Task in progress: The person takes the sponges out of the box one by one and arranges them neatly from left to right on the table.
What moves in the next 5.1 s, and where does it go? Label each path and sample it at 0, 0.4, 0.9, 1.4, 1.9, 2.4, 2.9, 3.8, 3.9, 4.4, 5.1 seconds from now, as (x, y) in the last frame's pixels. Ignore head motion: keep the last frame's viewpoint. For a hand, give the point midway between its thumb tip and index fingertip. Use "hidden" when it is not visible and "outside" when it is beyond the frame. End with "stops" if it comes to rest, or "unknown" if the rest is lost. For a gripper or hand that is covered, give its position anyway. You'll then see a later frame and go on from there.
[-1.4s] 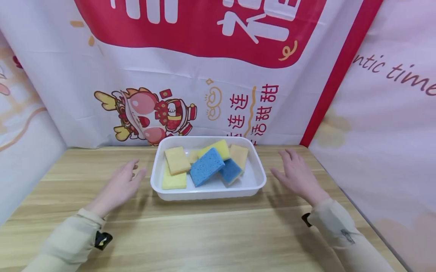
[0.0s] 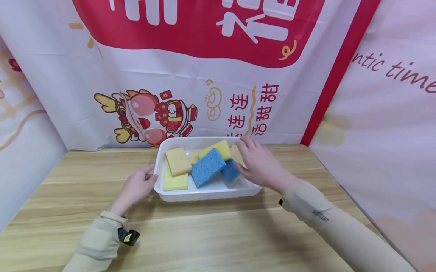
right hand: (231, 154) (210, 162) (202, 166) (200, 168) (197, 172) stops

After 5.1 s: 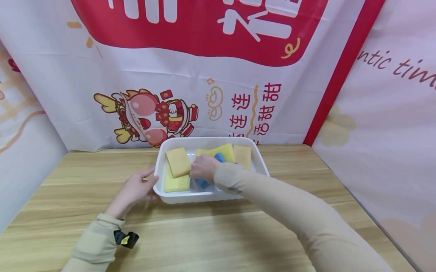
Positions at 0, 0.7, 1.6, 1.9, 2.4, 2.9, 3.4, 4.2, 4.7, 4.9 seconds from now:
light blue speckled sponge: (209, 172) (209, 172) (208, 171) (208, 171) (206, 170) (208, 169) (209, 165) (206, 176) (198, 190) (193, 198)
right hand: (199, 174) (199, 175) (198, 173) (199, 173) (199, 173) (197, 165) (197, 159) (196, 163) (191, 175) (185, 182)

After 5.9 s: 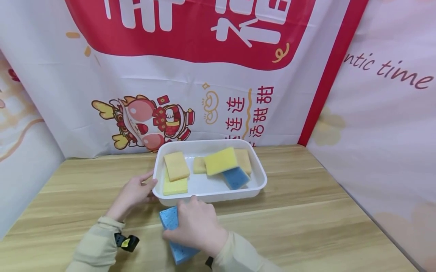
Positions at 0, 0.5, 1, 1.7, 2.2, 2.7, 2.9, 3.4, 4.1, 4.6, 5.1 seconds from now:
light blue speckled sponge: (178, 235) (179, 238) (175, 239) (172, 236) (171, 235) (171, 234) (170, 234) stops
right hand: (171, 224) (171, 232) (167, 231) (165, 231) (165, 233) (164, 233) (164, 232) (164, 231) (164, 230) (165, 227) (165, 224)

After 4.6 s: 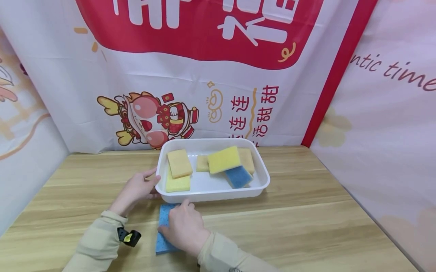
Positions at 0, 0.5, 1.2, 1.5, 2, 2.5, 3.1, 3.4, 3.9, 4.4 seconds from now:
right hand: (168, 224) (168, 221) (168, 221) (168, 222) (169, 221) (167, 223) (196, 165) (199, 165) (208, 162) (212, 163)

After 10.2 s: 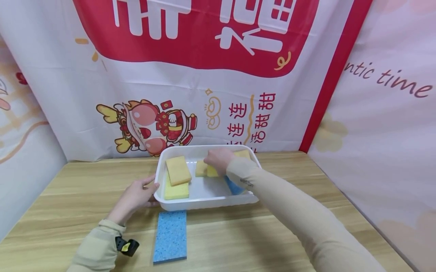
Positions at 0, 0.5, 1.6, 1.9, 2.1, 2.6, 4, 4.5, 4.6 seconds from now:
bright yellow sponge: (219, 167) (218, 168) (211, 166) (205, 175) (202, 184) (199, 198) (198, 233) stops
right hand: (211, 167) (209, 165) (202, 159) (197, 164) (195, 171) (193, 184) (192, 220) stops

